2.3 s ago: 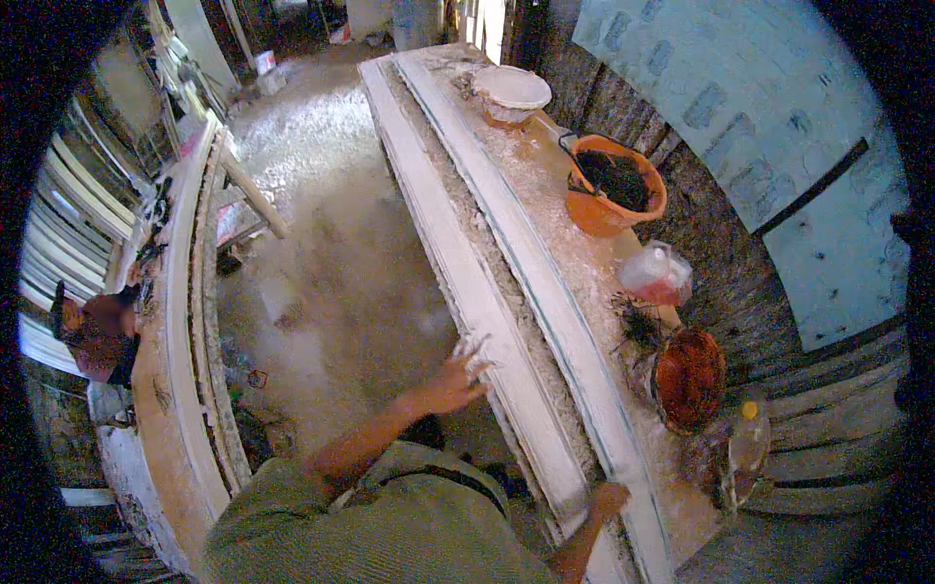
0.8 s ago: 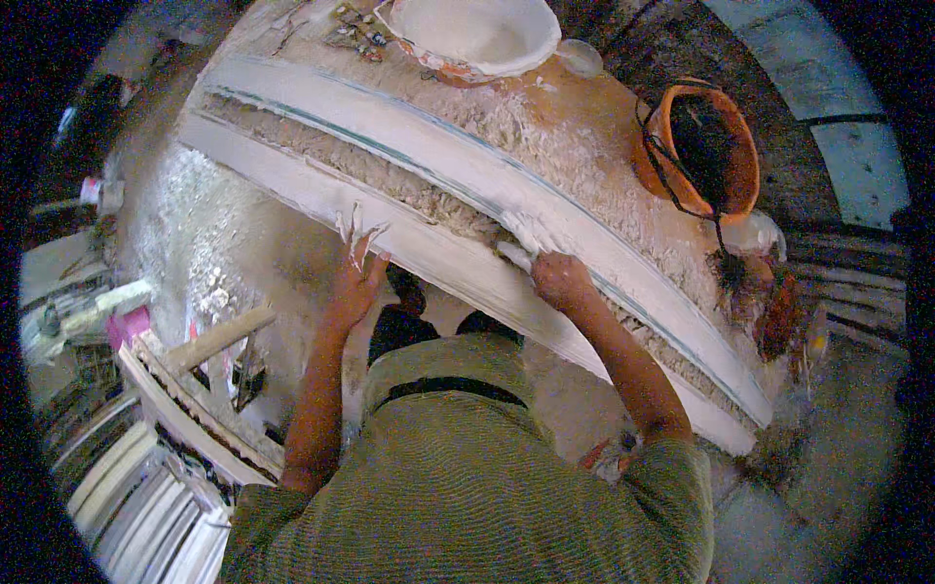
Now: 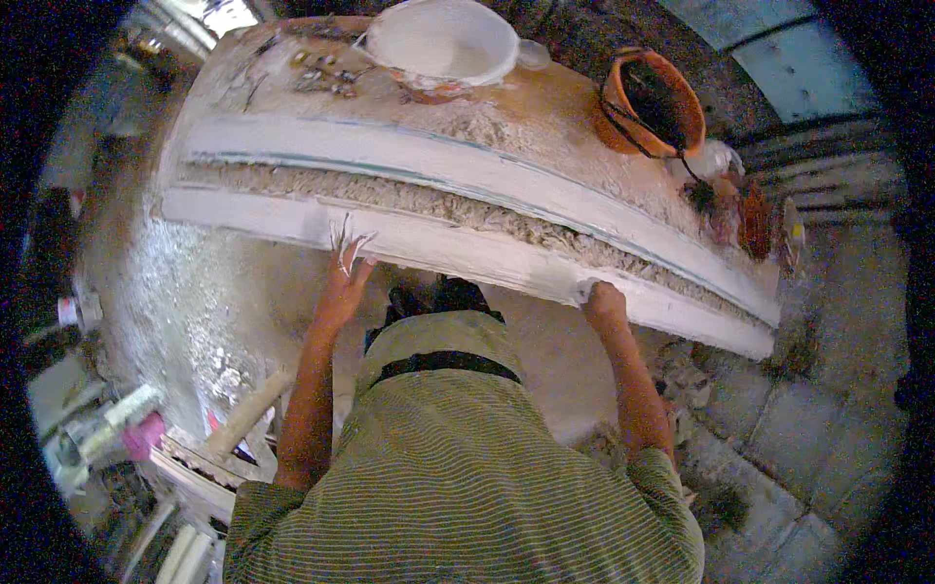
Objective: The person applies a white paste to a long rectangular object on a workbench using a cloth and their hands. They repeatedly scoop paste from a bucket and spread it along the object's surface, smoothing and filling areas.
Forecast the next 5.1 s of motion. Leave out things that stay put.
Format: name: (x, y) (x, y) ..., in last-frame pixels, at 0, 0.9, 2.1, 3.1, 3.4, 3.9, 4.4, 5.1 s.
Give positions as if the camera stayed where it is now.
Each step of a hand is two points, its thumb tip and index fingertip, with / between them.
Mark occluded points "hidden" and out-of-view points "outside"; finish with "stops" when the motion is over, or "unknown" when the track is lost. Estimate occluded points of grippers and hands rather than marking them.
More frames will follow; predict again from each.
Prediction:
orange bucket coated with white plaster: (441, 48) (441, 48) (441, 48) (475, 63) (497, 83) (504, 87) (303, 140) (184, 356)
left hand: (369, 259)/(357, 240) (430, 226)/(424, 196) (261, 199)/(254, 182) (427, 31)/(406, 41) (460, 58)/(452, 39) (482, 94)/(453, 58) (255, 197)/(239, 177) (183, 420)/(172, 425)
right hand: (578, 297)/(590, 295) (523, 288)/(535, 293) (432, 159)/(449, 130) (478, 104)/(483, 100) (481, 83)/(485, 69) (472, 115)/(482, 93) (375, 93)/(379, 71) (235, 117)/(236, 109)

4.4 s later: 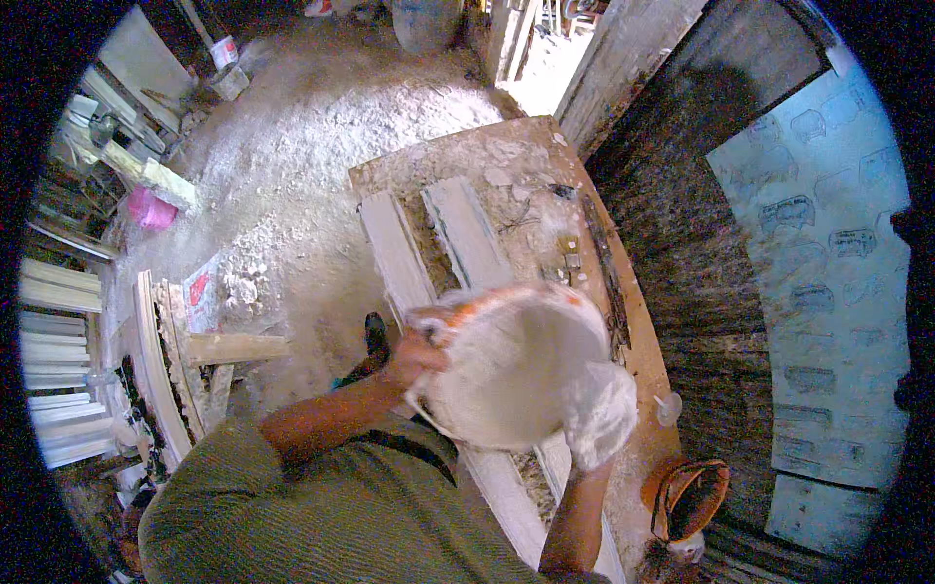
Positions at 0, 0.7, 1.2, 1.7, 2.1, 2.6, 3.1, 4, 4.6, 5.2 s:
orange bucket coated with white plaster: (510, 365) (247, 300) (292, 312) (297, 300) (356, 298) (392, 335) (367, 310) (251, 278) (283, 356) (277, 319)
left hand: (443, 362)/(446, 324) (198, 342)/(183, 325) (233, 353)/(218, 332) (253, 337)/(240, 316) (322, 350)/(302, 315) (350, 375)/(328, 331) (306, 330)/(296, 295) (195, 288)/(191, 264) (215, 355)/(219, 322) (231, 345)/(220, 322)
right hand: (577, 397)/(594, 375) (476, 206)/(483, 199) (530, 347)/(542, 343) (467, 214)/(480, 211) (373, 264)/(369, 261) (406, 349)/(411, 326) (390, 295)/(369, 286) (428, 338)/(430, 335) (548, 507)/(553, 505) (445, 277)/(453, 270)

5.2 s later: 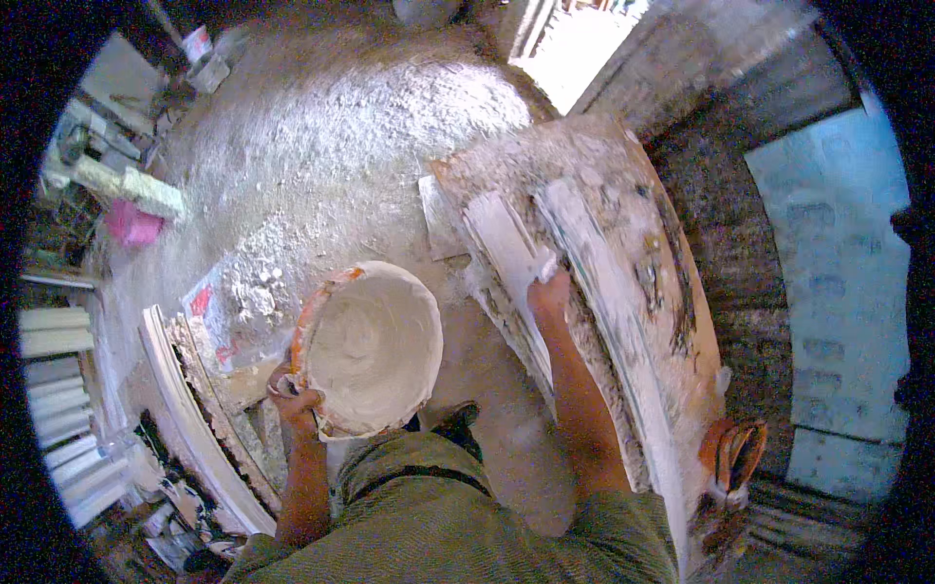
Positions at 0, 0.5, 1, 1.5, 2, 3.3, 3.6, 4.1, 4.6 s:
orange bucket coated with white plaster: (367, 349) (386, 292) (471, 282) (504, 290) (558, 354) (594, 580) outside outside outside
left hand: (311, 391)/(289, 364) (334, 326)/(311, 293) (399, 318)/(381, 269) (419, 327)/(401, 264) (473, 356)/(470, 304) outside outside outside outside
right hand: (534, 276)/(540, 269) (489, 222)/(499, 215) (403, 261)/(410, 248) (467, 297)/(481, 287) (573, 348)/(563, 315) (683, 517)/(681, 518) (672, 541)/(670, 538) (671, 561)/(673, 560) (680, 570)/(684, 564)

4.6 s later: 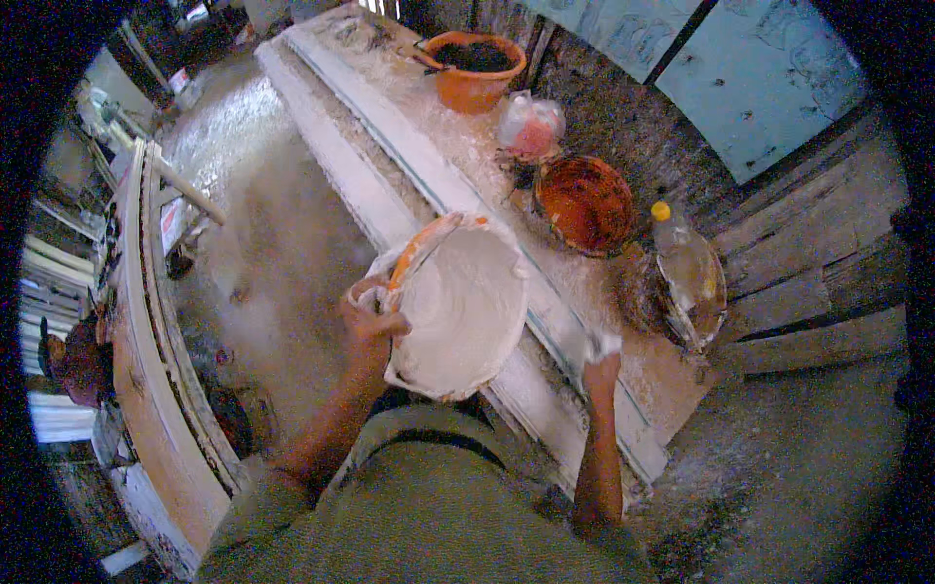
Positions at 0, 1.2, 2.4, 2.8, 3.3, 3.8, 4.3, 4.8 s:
orange bucket coated with white plaster: (451, 307) (473, 257) (385, 309) (251, 305) (225, 245) (228, 135) (244, 102) (236, 97)
left hand: (401, 321)/(387, 287) (439, 289)/(426, 251) (339, 356)/(324, 334) (224, 354)/(210, 342) (192, 297)/(192, 298) (183, 167)/(184, 162) (198, 132)/(198, 121) (195, 135)/(186, 128)
right hand: (585, 348)/(592, 334) (506, 259)/(507, 248) (498, 280)/(491, 285) (464, 225)/(460, 230) (367, 140)/(375, 140) (318, 109)/(324, 102) (223, 132)/(224, 137) (229, 117)/(231, 114)

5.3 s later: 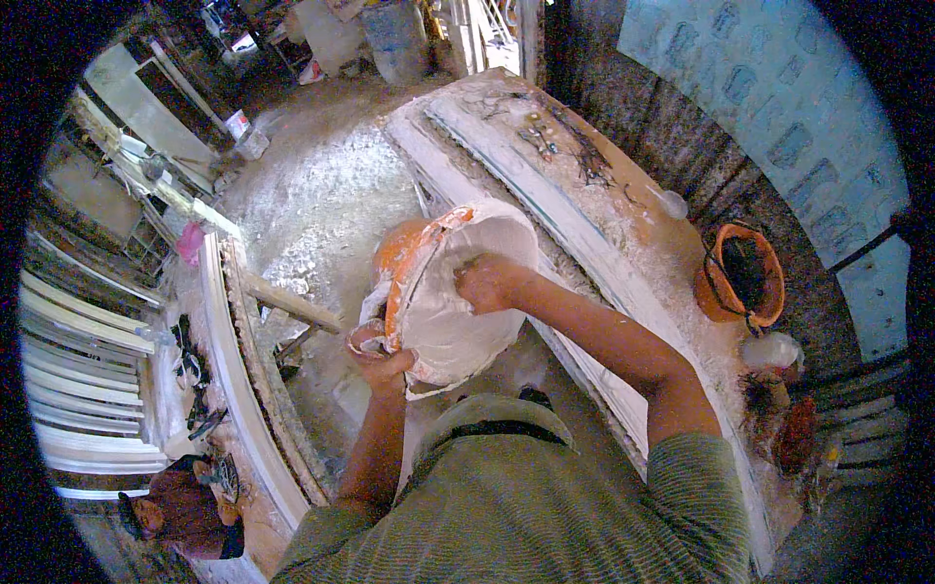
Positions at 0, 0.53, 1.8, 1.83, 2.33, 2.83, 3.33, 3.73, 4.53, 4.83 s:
orange bucket coated with white plaster: (453, 292) (479, 286) (325, 307) (323, 304) (332, 245) (366, 167) (393, 135) (413, 99) (431, 115) (426, 123)
left hand: (409, 349)/(377, 330) (470, 396)/(467, 366) (296, 344)/(284, 339) (293, 340)/(281, 336) (294, 281)/(288, 275) (332, 196)/(325, 188) (368, 162)/(354, 140) (397, 137)/(381, 121) (403, 140)/(384, 124) (399, 147)/(382, 130)
right hand: (471, 299)/(470, 286) (437, 344)/(421, 347) (496, 195)/(501, 189) (488, 188)/(494, 182) (459, 169)/(464, 164) (473, 173)/(471, 165) (452, 121)/(451, 105) (482, 144)/(487, 140) (465, 149)/(470, 142) (464, 153)/(469, 147)

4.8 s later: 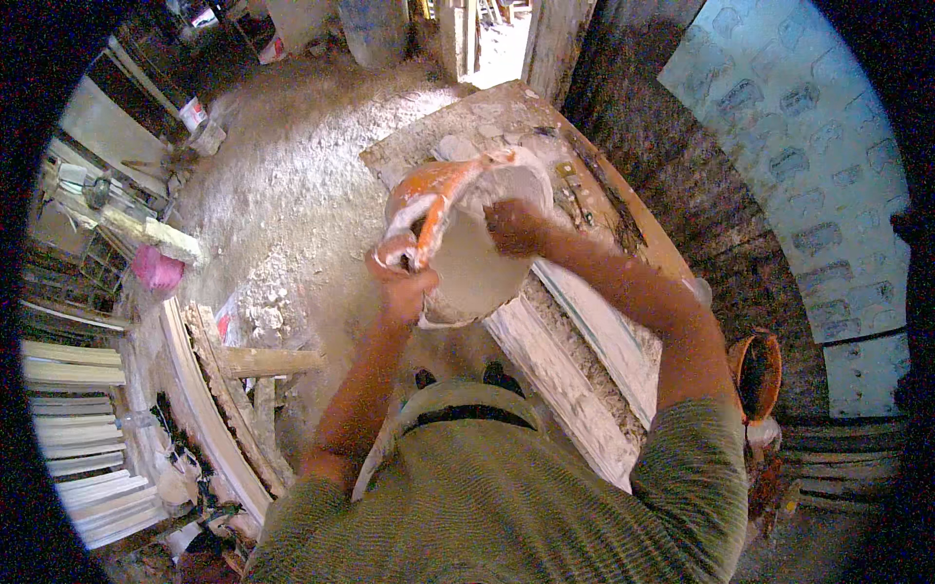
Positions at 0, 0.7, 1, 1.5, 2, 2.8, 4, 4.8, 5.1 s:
orange bucket coated with white plaster: (467, 234) (456, 269) (424, 272) (416, 277) (417, 286) (389, 285) (369, 245) (388, 314) (341, 305)
left hand: (430, 273)/(401, 238) (383, 296)/(374, 269) (350, 308)/(345, 281) (337, 328)/(342, 285) (360, 349)/(352, 325) (339, 369)/(299, 346) (384, 382)/(361, 349) (324, 359)/(313, 334) (288, 347)/(277, 328)
right hand: (497, 242)/(501, 229) (605, 255)/(594, 258) (598, 272)/(613, 270) (567, 239)/(559, 229) (380, 252)/(376, 259) (398, 282)/(398, 267) (374, 288)/(378, 284) (605, 294)/(601, 287) (620, 313)/(639, 314)

